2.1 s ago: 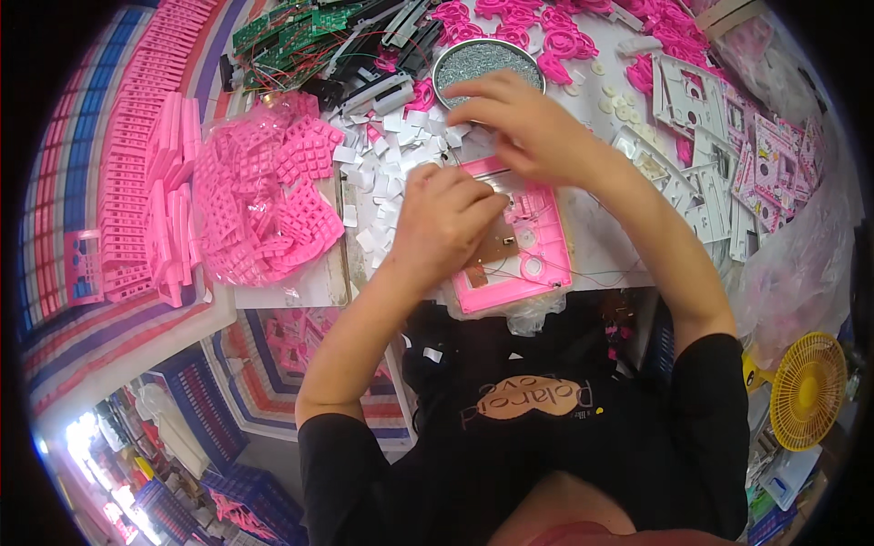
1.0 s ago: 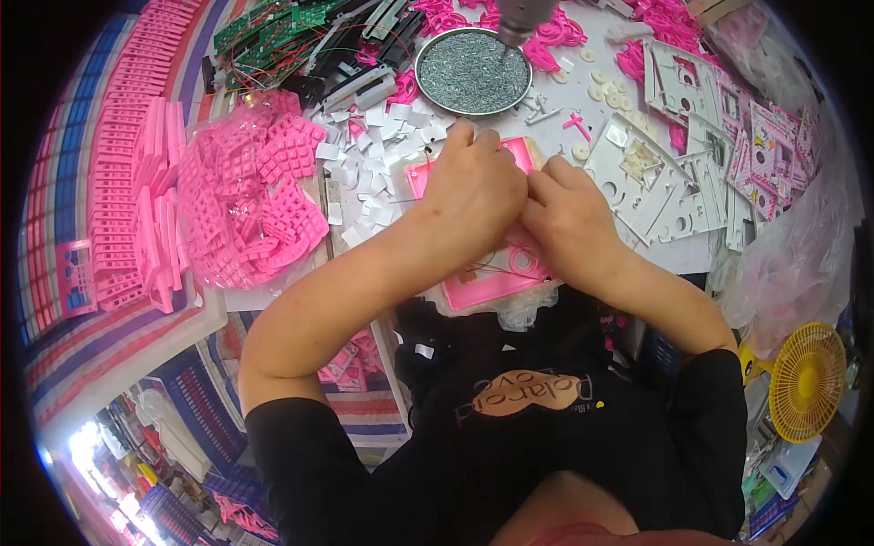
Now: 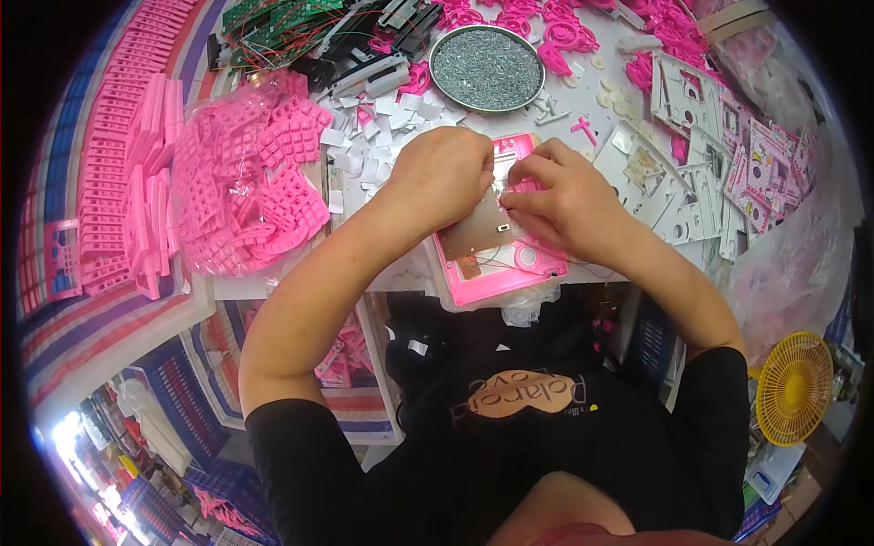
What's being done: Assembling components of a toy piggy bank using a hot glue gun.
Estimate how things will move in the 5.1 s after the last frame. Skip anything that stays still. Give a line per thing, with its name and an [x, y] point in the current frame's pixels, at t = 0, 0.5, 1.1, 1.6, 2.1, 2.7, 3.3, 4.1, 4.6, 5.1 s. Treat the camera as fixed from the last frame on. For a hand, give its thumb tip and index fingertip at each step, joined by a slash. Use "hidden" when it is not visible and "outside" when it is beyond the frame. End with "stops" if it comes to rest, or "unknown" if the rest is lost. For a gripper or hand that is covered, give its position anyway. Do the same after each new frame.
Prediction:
left hand: [484, 176]/[475, 170] [492, 169]/[484, 159] [457, 164]/[455, 153] [465, 185]/[463, 151] [505, 212]/[503, 198] [492, 204]/[488, 199] [501, 195]/[502, 191] [491, 237]/[500, 210] [441, 149]/[423, 142] [468, 189]/[461, 183]
right hand: [525, 217]/[509, 202] [514, 207]/[500, 187] [532, 210]/[514, 193] [521, 206]/[516, 193] [547, 197]/[540, 181] [533, 195]/[528, 178] [541, 202]/[542, 189] [535, 218]/[515, 201] [538, 200]/[528, 190] [490, 176]/[485, 164]

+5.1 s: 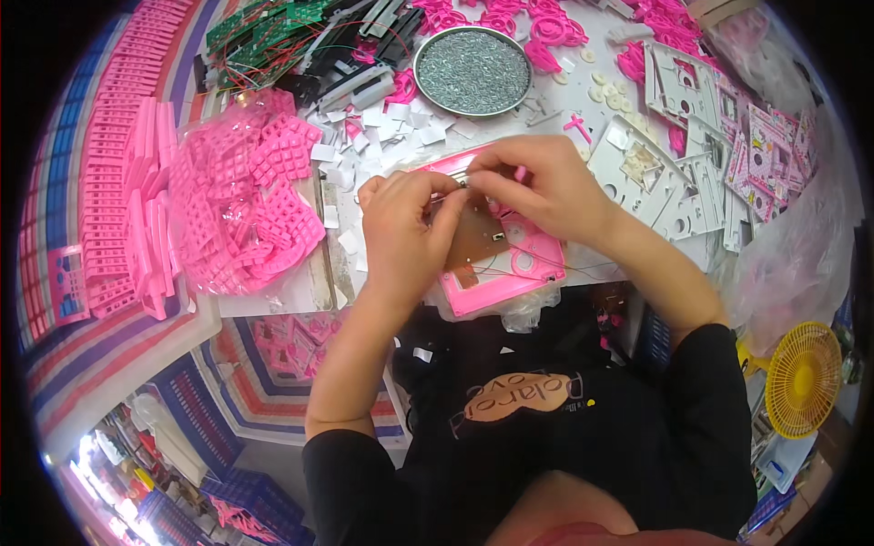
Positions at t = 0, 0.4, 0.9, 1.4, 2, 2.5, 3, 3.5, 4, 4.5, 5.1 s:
grey and black plastic roller mechanism: hidden hidden hidden hidden hidden [613, 52] [461, 271] [476, 236] [477, 215] [465, 227] [461, 231]
left hand: [462, 196]/[454, 191] [461, 206]/[461, 201] [444, 204]/[439, 198] [439, 224]/[439, 217] [446, 219]/[446, 212] [435, 206]/[431, 203] [425, 196]/[419, 192] [432, 200]/[427, 194] [443, 213]/[445, 205] [438, 236]/[444, 219] [453, 220]/[446, 215]
right hand: [483, 182]/[477, 170] [503, 223]/[473, 189] [559, 266]/[532, 250] outside outside [620, 37]/[616, 31] [480, 229]/[466, 200] [491, 260]/[474, 222] [504, 228]/[484, 185] [493, 242]/[466, 219] [500, 254]/[486, 221]

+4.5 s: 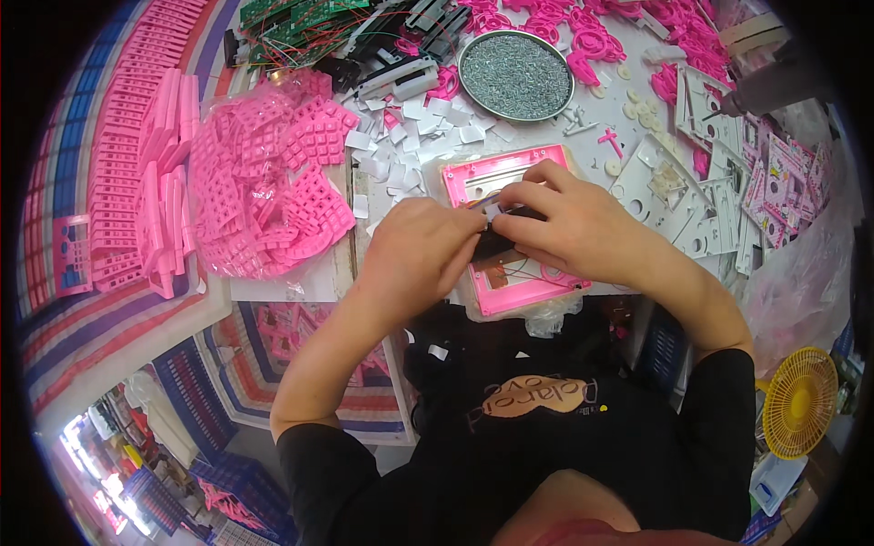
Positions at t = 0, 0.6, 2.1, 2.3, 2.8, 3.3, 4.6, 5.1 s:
grey and black plastic roller mechanism: [497, 229] [493, 234] [525, 219] [519, 217] [502, 227] [494, 229] [490, 210] [498, 174]
grey electric screwdriver: [778, 83] hidden [756, 233] [752, 237] [710, 216] [695, 237] outside [715, 28]
left hand: [470, 237]/[478, 220] [485, 222]/[477, 216] [514, 238]/[515, 232] [517, 241]/[513, 229] [499, 257]/[483, 218] [504, 260]/[484, 221] [512, 245]/[491, 205] [504, 237]/[480, 184]
right hand: [524, 246]/[501, 222] [530, 259]/[520, 225] [682, 267]/[666, 170] [651, 289]/[637, 185] [564, 239]/[568, 174] [546, 260]/[547, 205] [551, 244]/[522, 150] [535, 153]/[537, 124]

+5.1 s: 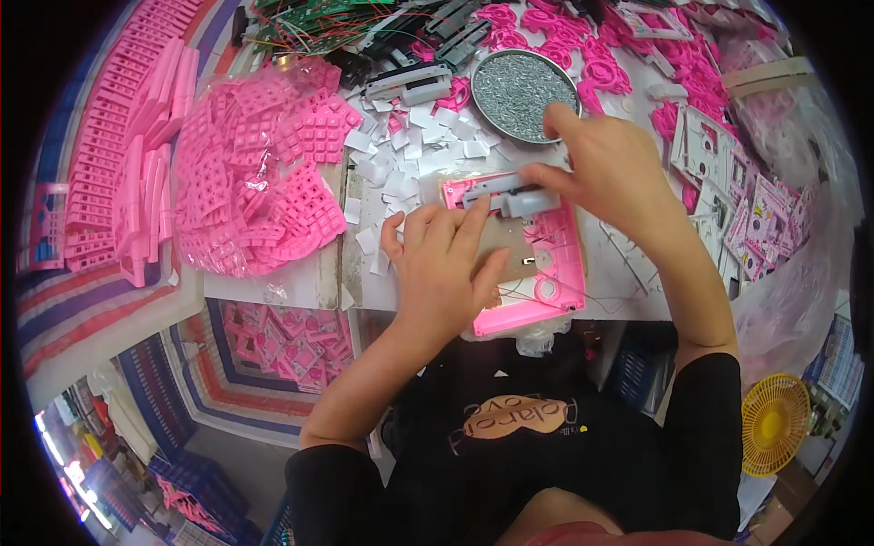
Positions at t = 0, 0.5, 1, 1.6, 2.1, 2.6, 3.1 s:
pink plastic panel with circuit board: [516, 254] [516, 254] [516, 254] [516, 254] [516, 254] [516, 254] [496, 261]
grey and black plastic roller mechanism: [511, 195] [513, 195] [532, 192] [532, 192] [532, 192] [533, 191] [474, 218]
grey electric screwdriver: [739, 85] [742, 133] [739, 178] [746, 145] [784, 268] [675, 137] [620, 5]
left hand: [498, 256]/[482, 201] [489, 249]/[486, 200] [516, 99]/[522, 95] [532, 228]/[526, 220] [535, 248]/[535, 238] [518, 211]/[519, 199] [437, 251]/[446, 202]
right hand: [539, 177]/[544, 148] [539, 213]/[528, 185] [588, 185]/[581, 131] [687, 183]/[634, 33] [633, 269]/[633, 170] [548, 144]/[561, 124] [631, 72]/[625, 45]

